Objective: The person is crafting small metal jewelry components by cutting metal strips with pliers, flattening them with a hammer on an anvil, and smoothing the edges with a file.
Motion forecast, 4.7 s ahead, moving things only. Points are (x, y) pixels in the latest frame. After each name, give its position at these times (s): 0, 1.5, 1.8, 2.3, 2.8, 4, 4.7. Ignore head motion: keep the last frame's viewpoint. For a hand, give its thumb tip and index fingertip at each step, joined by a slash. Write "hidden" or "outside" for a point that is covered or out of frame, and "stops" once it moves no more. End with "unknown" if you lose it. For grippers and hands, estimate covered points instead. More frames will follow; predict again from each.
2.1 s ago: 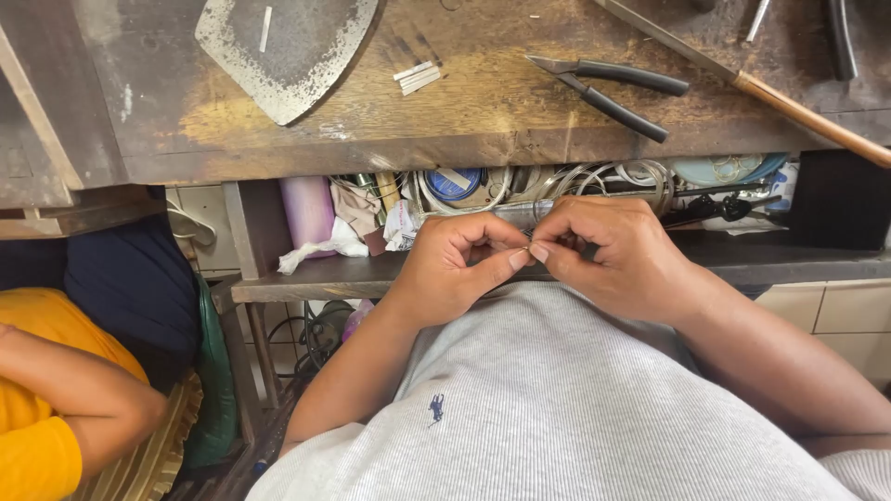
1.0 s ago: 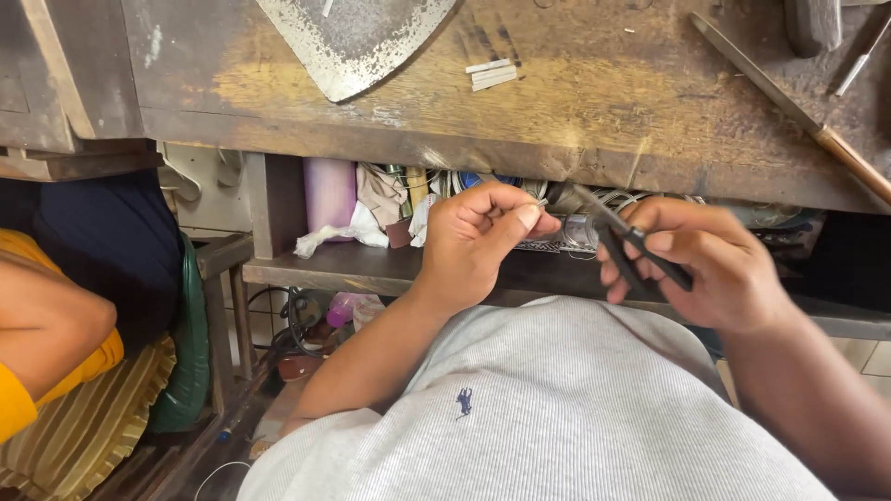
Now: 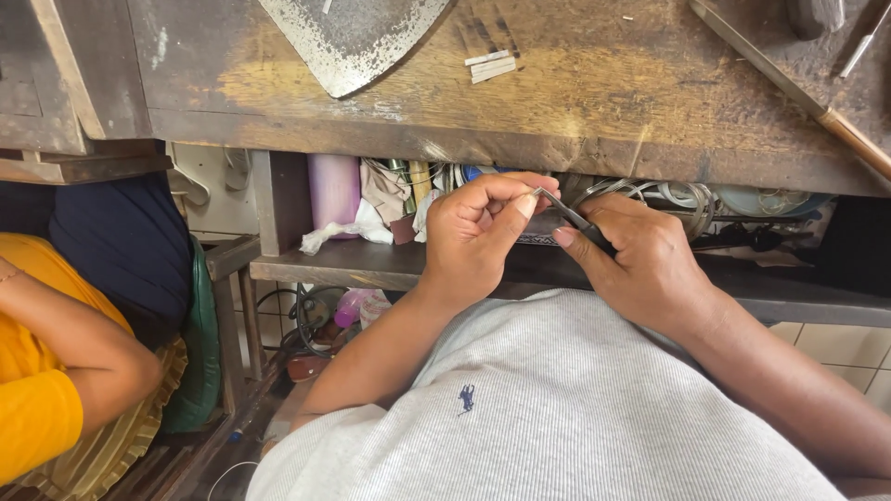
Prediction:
black-handled cutting pliers: (582, 225) (576, 229) (576, 227) (576, 227) (635, 211) (600, 229) (687, 106)
small silver metal strip: (536, 193) (531, 197) (531, 195) (531, 193) (460, 179) (338, 25) (338, 32)
left hand: (530, 200)/(539, 200) (528, 202)/(533, 213) (529, 202)/(530, 214) (527, 202)/(529, 207) (449, 186)/(456, 188) (317, 23)/(317, 7) (321, 44)/(324, 46)
right hand: (556, 229)/(588, 254) (558, 234)/(590, 257) (559, 234)/(590, 257) (557, 230)/(592, 259) (617, 223)/(661, 253) (586, 241)/(627, 252) (677, 139)/(694, 121)

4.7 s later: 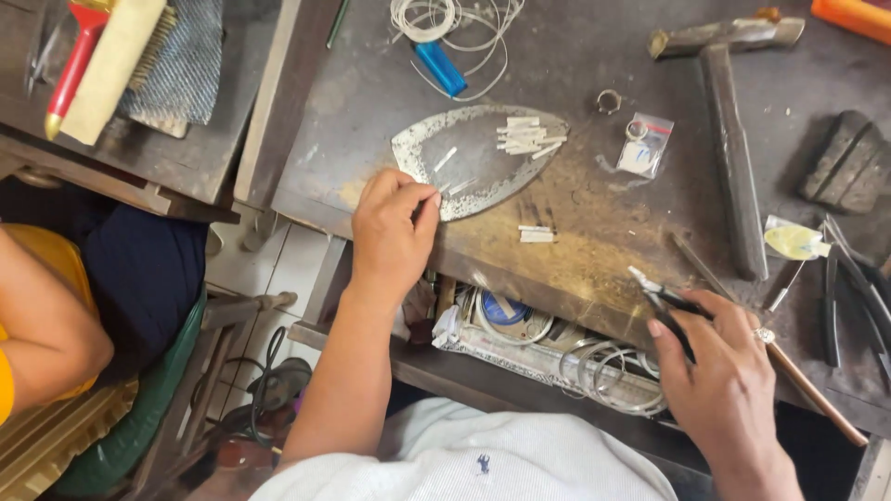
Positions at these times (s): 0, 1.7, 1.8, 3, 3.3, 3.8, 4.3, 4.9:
hammer with dark handle: (728, 118) hidden (718, 332) (580, 225) (515, 221) (505, 223) (502, 235) (572, 238)
left hand: (432, 195)/(434, 197) (426, 209)/(424, 202) (429, 213)/(426, 208) (439, 216)/(425, 198) (395, 188)/(398, 180) (389, 188)/(397, 186) (407, 196)/(406, 179) (432, 201)/(428, 194)

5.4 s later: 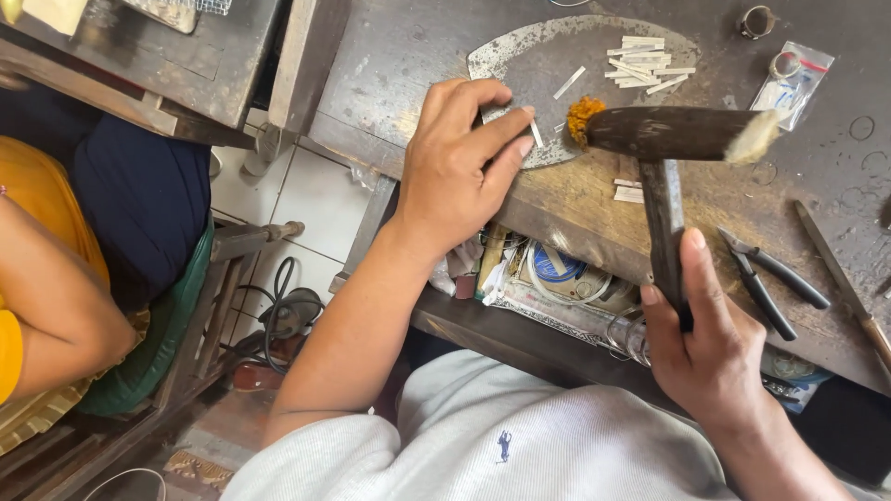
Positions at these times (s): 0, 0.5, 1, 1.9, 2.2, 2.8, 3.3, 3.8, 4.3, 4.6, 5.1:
hammer with dark handle: (661, 192) (596, 151) (594, 172) (843, 201) outside (882, 198) outside stops
wooden-handled metal file: (859, 310) (859, 310) (859, 310) (859, 310) (859, 310) (859, 310) (859, 310) outside (873, 368) (843, 432) (687, 324)
small silver metal strip: (536, 132) (536, 129) (536, 129) (536, 129) (536, 129) (536, 129) (536, 129) (536, 129) (535, 124) (569, 208) (621, 336)
left hand: (530, 138)/(529, 114) (488, 110)/(496, 107) (488, 110)/(495, 111) (510, 113)/(513, 113) (515, 115)/(518, 123) (574, 158)/(569, 143) (538, 168)/(535, 152) (509, 307)/(507, 305) (560, 193)/(562, 137) (545, 175)/(549, 176) (624, 356)/(630, 355)
right hand: (656, 289)/(700, 245) (613, 256)/(635, 200) (619, 274)/(638, 220) (808, 319)/outside outside outside outside outside (877, 390)/(885, 366) (819, 459)/(811, 420) (646, 341)/(652, 342)

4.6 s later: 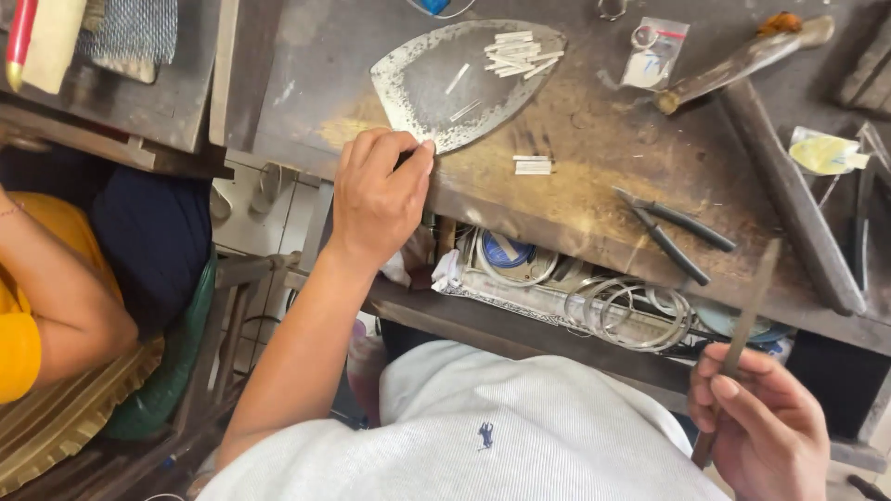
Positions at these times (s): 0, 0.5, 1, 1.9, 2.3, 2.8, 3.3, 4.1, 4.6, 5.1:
wooden-handled metal file: (734, 355) (566, 271) (564, 271) (525, 270) (527, 259) (524, 259) (520, 249) (489, 238) (495, 242) (554, 264)
small silver metal strip: (472, 184) (538, 295) (489, 227) (488, 224) (486, 220) (487, 220) (486, 219) (484, 222) (486, 222) (504, 250)
left hand: (425, 151)/(427, 150) (523, 304)/(529, 303) (473, 237)/(482, 235) (472, 227)/(475, 236) (468, 224)/(471, 236) (468, 223)/(469, 236) (468, 222)/(471, 236) (469, 225)/(472, 238) (470, 224)/(473, 237) (484, 258)/(488, 260)
right hand: (720, 385)/(711, 351) (543, 290)/(547, 289) (575, 302)/(564, 277) (563, 305)/(543, 275) (569, 294)/(550, 264) (563, 290)/(547, 258) (557, 282)/(547, 251) (523, 273)/(514, 243) (529, 273)/(520, 245) (585, 298)/(574, 259)

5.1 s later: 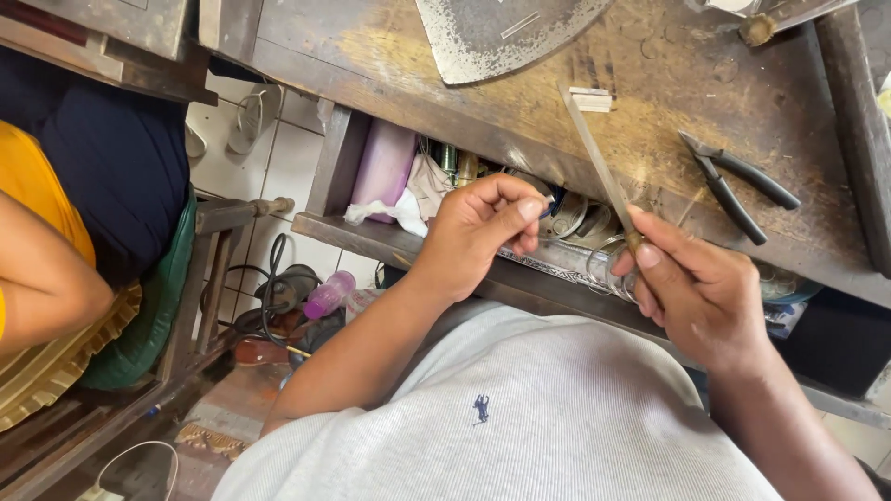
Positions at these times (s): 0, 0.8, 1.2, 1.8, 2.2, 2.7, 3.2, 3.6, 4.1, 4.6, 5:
wooden-handled metal file: (624, 217) (558, 197) (554, 195) (556, 178) (613, 205) (629, 214) (632, 234) (586, 236) (580, 227) (593, 222) (554, 198)
small silver metal strip: (547, 200) (513, 164) (512, 163) (521, 167) (593, 261) (598, 252) (516, 169) (516, 166) stops
left hand: (537, 208)/(540, 211) (508, 168)/(508, 181) (507, 168)/(507, 183) (512, 172)/(515, 183) (587, 270)/(587, 251) (605, 263)/(613, 244) (514, 179)/(516, 182) (510, 173)/(508, 185) stops
right hand: (645, 256)/(635, 212) (584, 230)/(570, 195) (579, 234)/(570, 195) (578, 212)/(565, 182) (611, 257)/(625, 197) (614, 267)/(643, 209) (640, 276)/(645, 229) (623, 277)/(602, 241) (615, 263)/(596, 229) (628, 266)/(614, 228) (581, 233)/(567, 195)

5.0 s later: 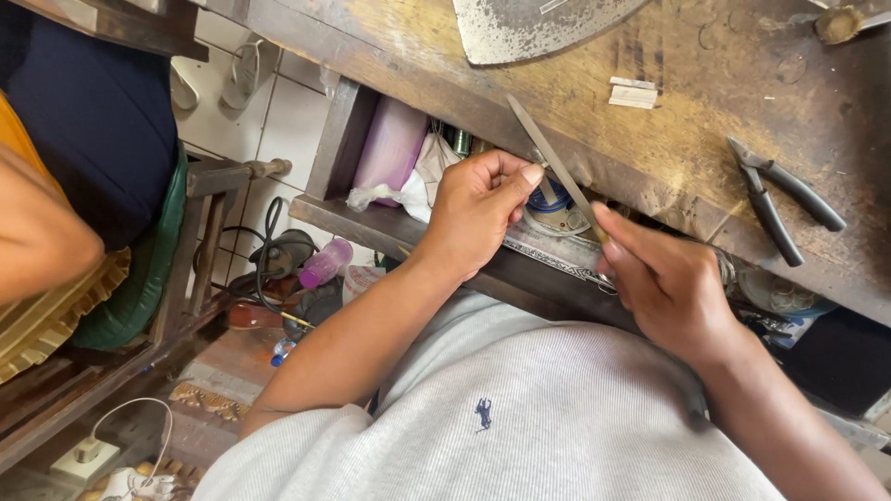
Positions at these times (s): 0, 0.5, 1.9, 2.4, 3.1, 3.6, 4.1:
wooden-handled metal file: (588, 210) (588, 209) (585, 199) (593, 203) (875, 212) stops
small silver metal strip: (543, 166) (543, 167) (544, 166) (546, 169) outside hidden hidden
left hand: (539, 170)/(534, 185) (537, 173)/(533, 185) (540, 172)/(536, 188) (542, 175)/(537, 190) outside (672, 11)/outside (673, 16)/outside
right hand: (613, 252)/(602, 208) (614, 250)/(605, 208) (618, 245)/(603, 202) (624, 251)/(609, 205) (861, 252)/outside stops

